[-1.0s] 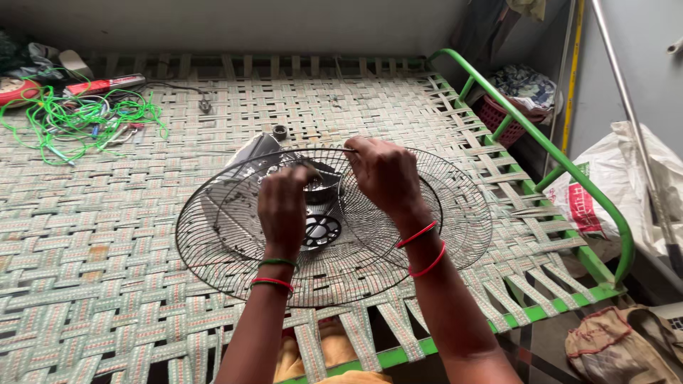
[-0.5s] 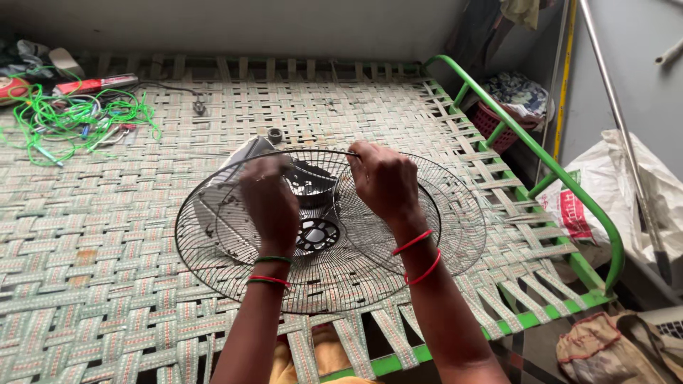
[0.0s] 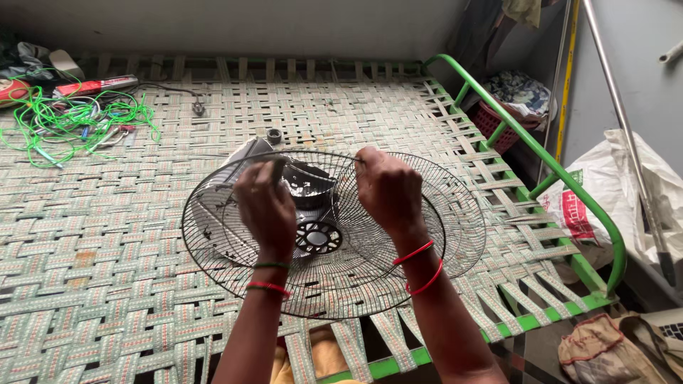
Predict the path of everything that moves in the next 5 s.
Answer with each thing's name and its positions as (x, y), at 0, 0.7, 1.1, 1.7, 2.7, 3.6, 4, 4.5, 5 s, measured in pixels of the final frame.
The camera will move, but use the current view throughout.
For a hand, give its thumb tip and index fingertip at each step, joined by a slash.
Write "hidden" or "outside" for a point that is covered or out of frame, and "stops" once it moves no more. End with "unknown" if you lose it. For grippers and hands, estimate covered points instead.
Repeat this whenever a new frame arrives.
black wire fan guard with perforated hub: (315, 236) (317, 235) (310, 235) (310, 231) (308, 239) (303, 242) (296, 242) (287, 236) (278, 231)
small dark scrubbing pad: (277, 169) (298, 169) (279, 174) (284, 164) (280, 167) (282, 168) (275, 174) (281, 178) (273, 196)
left hand: (279, 177)/(270, 167) (300, 183)/(300, 164) (283, 189)/(279, 173) (289, 181)/(284, 160) (286, 170)/(279, 165) (288, 170)/(284, 175) (277, 173)/(272, 177) (291, 187)/(285, 189) (289, 206)/(281, 203)
right hand: (356, 161)/(362, 160) (357, 163)/(362, 161) (348, 160)/(351, 161) (348, 160)/(350, 155) (348, 165)/(352, 161) (345, 166)/(346, 164) (336, 170)/(338, 166) (337, 170)/(338, 164) (350, 160)/(346, 150)

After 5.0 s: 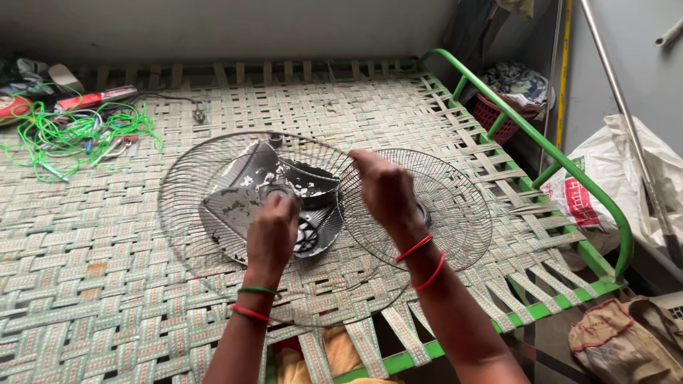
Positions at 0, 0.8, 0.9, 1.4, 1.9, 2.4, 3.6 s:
black wire fan guard with perforated hub: (290, 231) (330, 224) stops
small dark scrubbing pad: (283, 197) (303, 171) (298, 185) (283, 177) (294, 173) (306, 171) (316, 179)
left hand: (298, 207)/(290, 205) (311, 168)/(302, 162) (305, 180)/(295, 174) (291, 167)/(282, 169) (303, 171)/(296, 170) (312, 174)/(307, 168) (317, 189)/(323, 179)
right hand: (358, 158)/(354, 149) (373, 161)/(366, 149) (376, 164)/(368, 151) (364, 164)/(353, 154) (365, 162)/(354, 154) (369, 160)/(358, 155) (370, 157)/(360, 152)

